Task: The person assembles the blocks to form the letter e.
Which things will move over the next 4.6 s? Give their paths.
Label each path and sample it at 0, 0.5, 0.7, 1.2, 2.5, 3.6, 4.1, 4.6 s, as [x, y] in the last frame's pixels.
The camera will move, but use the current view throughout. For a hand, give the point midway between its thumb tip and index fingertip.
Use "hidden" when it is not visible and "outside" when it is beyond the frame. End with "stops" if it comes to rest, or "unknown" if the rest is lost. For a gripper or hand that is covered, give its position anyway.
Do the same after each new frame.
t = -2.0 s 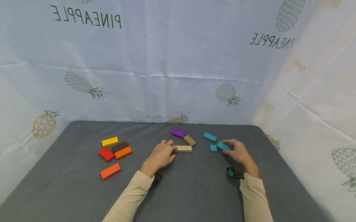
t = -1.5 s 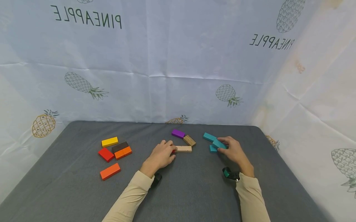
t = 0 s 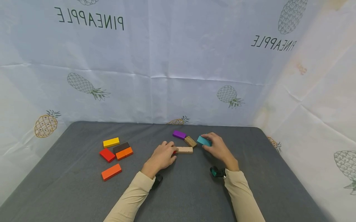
long teal block: [204, 142] [197, 138] [193, 137] [186, 137] [170, 135] [163, 137] stops
right hand: [202, 142] [194, 139] [190, 137] [183, 137] [168, 136] stops

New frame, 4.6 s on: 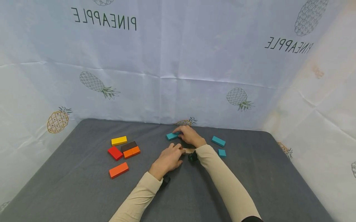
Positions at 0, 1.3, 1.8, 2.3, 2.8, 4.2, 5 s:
long teal block: [219, 141] [219, 141] [219, 141] [219, 141] [219, 141] [210, 141] [199, 136]
right hand: [175, 135] [192, 135] [201, 137] [210, 140] [216, 141] [208, 141] [196, 137]

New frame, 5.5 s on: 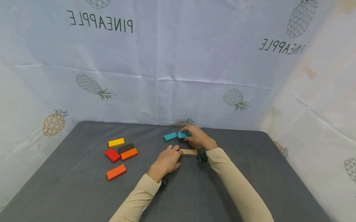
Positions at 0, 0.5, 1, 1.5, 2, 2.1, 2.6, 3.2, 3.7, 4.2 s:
long teal block: [184, 135] [173, 136] [166, 137] [162, 139] [159, 145] stops
right hand: [182, 136] [171, 138] [164, 139] [160, 142] [161, 138] [163, 137] [176, 135] [186, 140] [191, 145] [192, 148]

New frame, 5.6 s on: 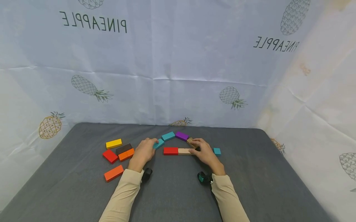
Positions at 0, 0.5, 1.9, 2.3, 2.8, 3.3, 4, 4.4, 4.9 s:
long orange block: [113, 173] [113, 173] [113, 173] [113, 173] [113, 173] hidden hidden hidden [122, 172]
left hand: [155, 147] [158, 147] [158, 145] [152, 142] [146, 146] [141, 155] [134, 166] [128, 170] [129, 170]

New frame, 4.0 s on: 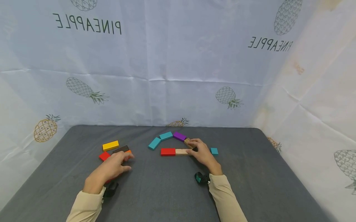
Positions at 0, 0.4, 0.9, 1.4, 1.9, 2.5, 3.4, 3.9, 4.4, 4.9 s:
long orange block: hidden hidden [118, 174] [122, 172] [130, 169] [136, 166] [147, 158] [150, 156] stops
left hand: [131, 167] [125, 172] [125, 172] [125, 173] [132, 169] [136, 169] [147, 160] [150, 157] stops

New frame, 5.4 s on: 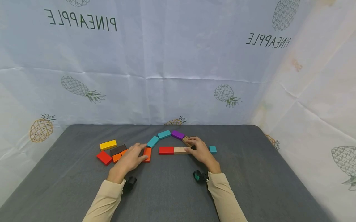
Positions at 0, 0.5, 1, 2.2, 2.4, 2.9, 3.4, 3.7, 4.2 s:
small teal block: [212, 149] [212, 149] hidden [212, 148] [212, 148] [210, 148] [207, 146] [203, 145] [196, 144]
right hand: [185, 146] [185, 146] [191, 146] [208, 149] [208, 149] [207, 150] [205, 148] [201, 147] [194, 146]

